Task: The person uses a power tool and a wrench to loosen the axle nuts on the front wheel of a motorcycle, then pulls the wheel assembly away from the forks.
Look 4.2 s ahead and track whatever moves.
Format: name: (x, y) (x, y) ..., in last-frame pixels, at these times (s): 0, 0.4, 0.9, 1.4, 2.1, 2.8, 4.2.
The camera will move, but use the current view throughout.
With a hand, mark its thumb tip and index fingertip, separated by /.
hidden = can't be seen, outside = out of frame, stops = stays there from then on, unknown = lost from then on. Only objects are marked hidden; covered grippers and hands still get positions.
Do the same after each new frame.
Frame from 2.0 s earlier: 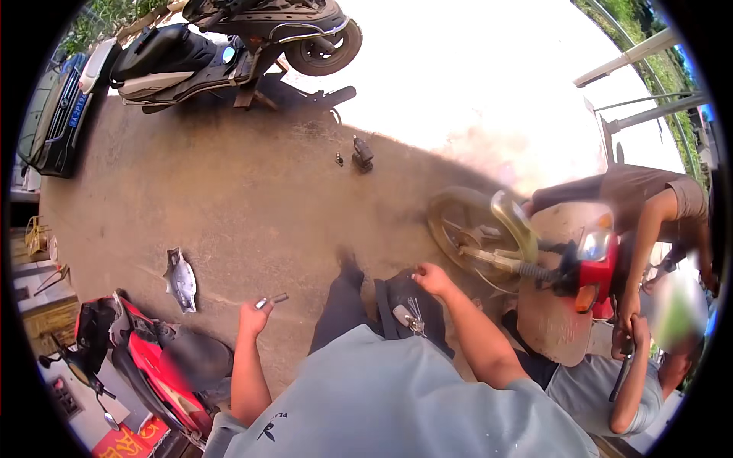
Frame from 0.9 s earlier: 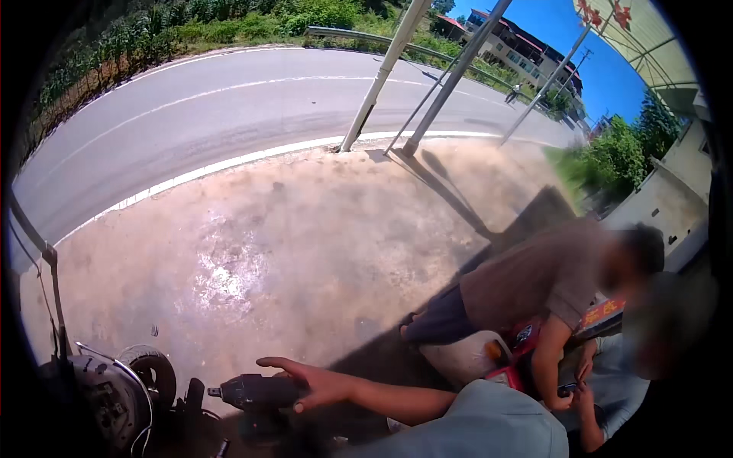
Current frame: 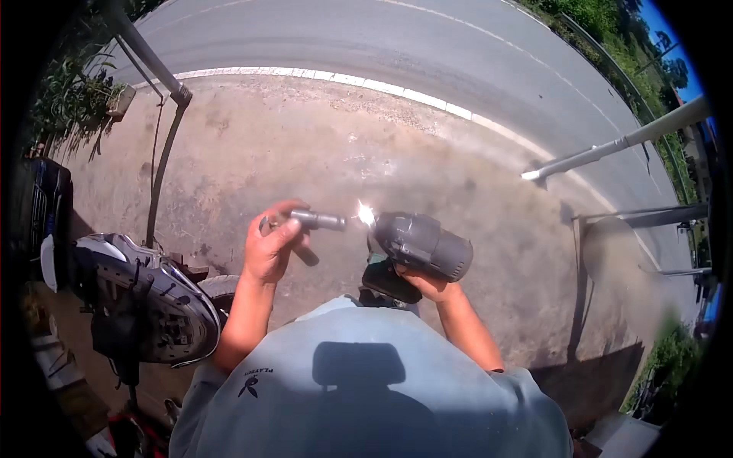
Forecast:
black cordless impact wrench: (419, 247) (337, 133) (224, 104) (155, 103) (160, 162) (202, 223) (203, 256)
adjustable wrench: (289, 238) (214, 182) (174, 172) (128, 149) (162, 193) (242, 268) (245, 323)
long steel socket: (320, 220) (248, 153) (186, 145) (132, 132) (164, 187) (204, 253) (207, 278)
left hand: (288, 226)/(297, 210) (232, 165)/(234, 155) (183, 150)/(186, 154) (132, 129)/(131, 140) (159, 177)/(163, 188) (239, 259)/(241, 267) (242, 321)/(245, 319)
right hand: (390, 273)/(390, 249) (339, 167)/(325, 152) (235, 121)/(224, 122) (169, 114)/(163, 124) (169, 158)/(171, 172) (208, 226)/(213, 233) (211, 258)/(216, 261)

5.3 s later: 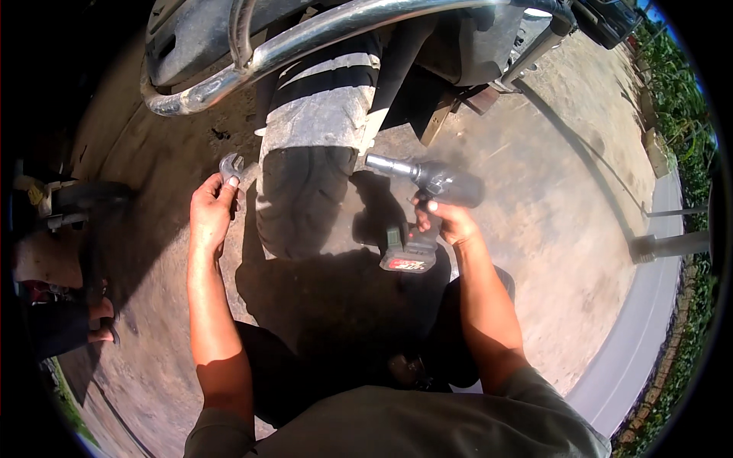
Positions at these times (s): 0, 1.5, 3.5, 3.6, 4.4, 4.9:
black cordless impact wrench: (447, 189) (448, 174) (441, 170) stops
adjustable wrench: (230, 175) (233, 171) (250, 140) (252, 139) (253, 131) (247, 130)
long steel socket: (388, 165) (395, 147) hidden hidden hidden (388, 151)
left hand: (235, 179)/(239, 189) (240, 180)/(240, 189) (253, 150)/(247, 148) (253, 150)/(248, 149) (256, 140)/(250, 141) (250, 134)/(249, 149)
right hand: (430, 205)/(417, 201) (433, 184)/(425, 188) (423, 175)/(427, 181) (423, 175)/(426, 181) (416, 186)/(422, 192) (416, 186)/(419, 190)

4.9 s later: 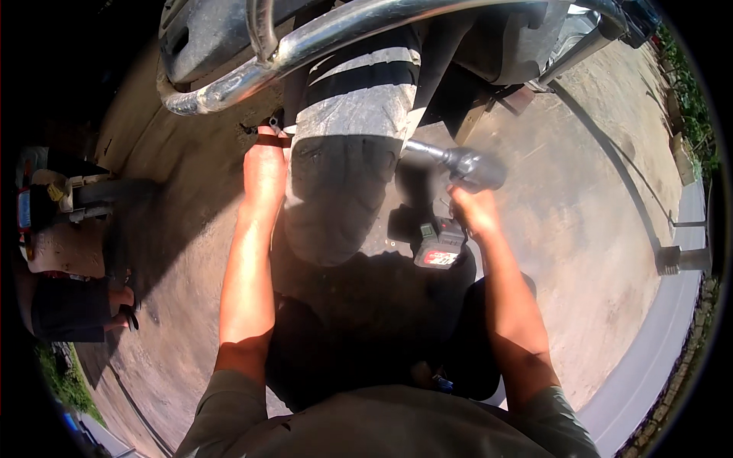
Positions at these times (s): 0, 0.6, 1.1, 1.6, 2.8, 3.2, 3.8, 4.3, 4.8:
adjustable wrench: (274, 126) (271, 124) (273, 125) (285, 118) (288, 118) (291, 118) (289, 118) (273, 132) (277, 129)
long steel socket: (421, 150) (422, 147) (424, 147) (451, 155) hidden hidden hidden (435, 152) (423, 148)
left hand: (278, 130)/(276, 146) (261, 124)/(280, 143) (264, 127)/(282, 144) (294, 132)/(283, 136) (289, 133)/(280, 124) (292, 138)/(277, 121) (289, 136)/(277, 128) (279, 145)/(271, 148) (276, 148)/(270, 131)

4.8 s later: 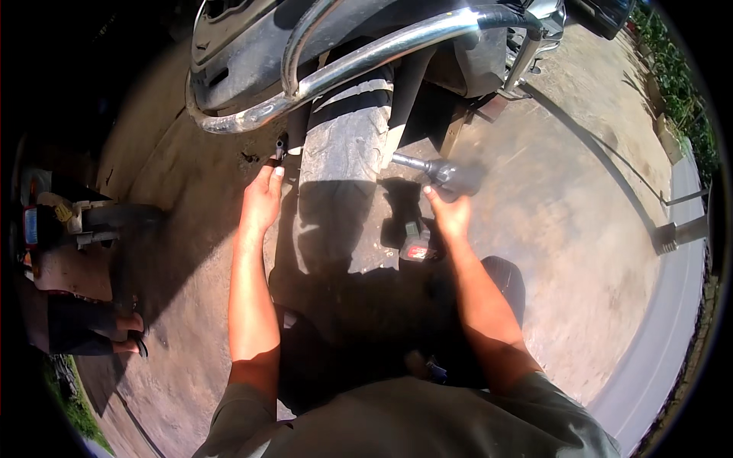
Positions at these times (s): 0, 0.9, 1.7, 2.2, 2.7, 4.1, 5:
black cordless impact wrench: (452, 181) (452, 173) (452, 176) (449, 204) (481, 256) (517, 245) (517, 245)
adjustable wrench: (279, 153) (273, 154) (287, 149) (266, 189) (288, 283) hidden (294, 286)
long steel socket: (408, 161) (405, 158) hidden hidden hidden hidden (489, 236)
left hand: (280, 170)/(273, 156) (280, 170)/(274, 166) (284, 168)/(277, 166) (265, 187)/(267, 194) (293, 289)/(279, 283) (301, 381)/(298, 380) (341, 304)/(337, 297)
right hand: (425, 189)/(442, 189) (434, 193)/(441, 197) (441, 189)/(450, 196) (445, 191)/(453, 196) (462, 217)/(467, 219) (423, 170)/(423, 163) (438, 302)/(437, 274)

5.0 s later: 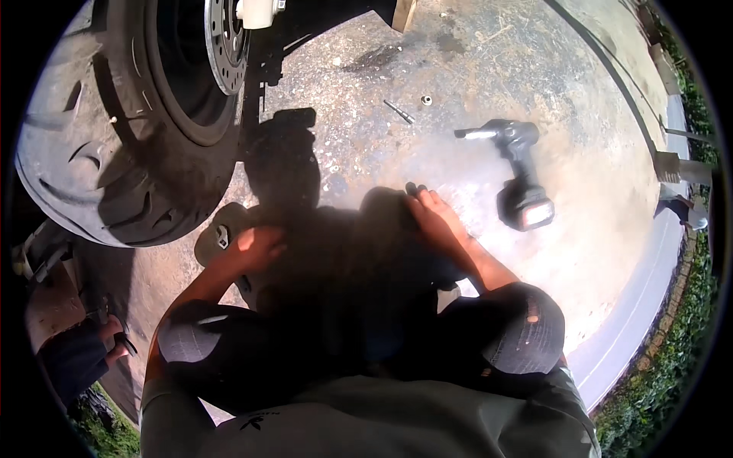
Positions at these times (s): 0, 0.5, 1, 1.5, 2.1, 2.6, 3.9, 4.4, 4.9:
adjustable wrench: (226, 243) (226, 243) (235, 246) (124, 163) (90, 85) (131, 43) (226, 250) stops
scooter front wheel: (132, 109) (132, 109) (132, 109) (132, 109) (132, 109) (132, 109) (123, 33) (124, 50) (151, 40)
long steel axle bolt: hidden hidden hidden hidden hidden hidden (346, 22) (398, 155) (403, 139)
left hand: (284, 249)/(279, 240) (258, 241)/(253, 236) (252, 260)/(244, 257) (153, 185)/(158, 164) (115, 106)/(118, 81) (144, 96)/(145, 71) unknown
right hand: (415, 230)/(409, 191) (442, 129)/(441, 102) (421, 53)/(434, 26) (365, 15)/(371, 5) (339, 32)/(344, 12) (355, 32)/outside (404, 37)/(413, 36) (430, 197)/(440, 201) (447, 182)/(466, 161)

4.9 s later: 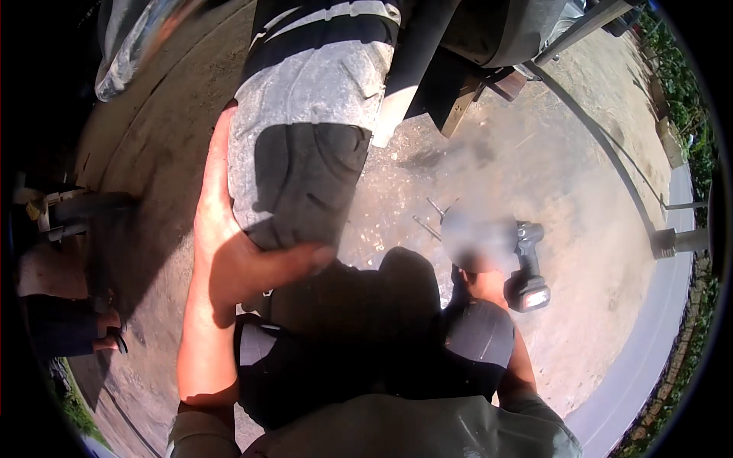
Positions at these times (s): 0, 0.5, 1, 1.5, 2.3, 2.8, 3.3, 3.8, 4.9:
scooter front wheel: (309, 132) (353, 133) (356, 139) (361, 142) (359, 128) (339, 132) (294, 134) (253, 135) (295, 164)
long steel axle bolt: (433, 231) (444, 248) (444, 248) (444, 248) (444, 248) (444, 248) (444, 248) (444, 248) hidden
left hand: (323, 248)/(240, 116) (349, 228)/(259, 88) (263, 169)/(280, 123) (323, 116)/(326, 98) (291, 122)/(300, 110) (275, 194)/(287, 116) (224, 217)/(261, 140) (158, 167)/(225, 118) (227, 291)/(256, 172)
right hand: (462, 268)/(479, 252) (434, 193)/(405, 107) (383, 142)/(386, 101) (374, 126)/(390, 91) (386, 117)/(402, 78) (283, 130)/(317, 82) (241, 175)/(341, 98) (188, 189)/(294, 76) (389, 85)/(414, 65)

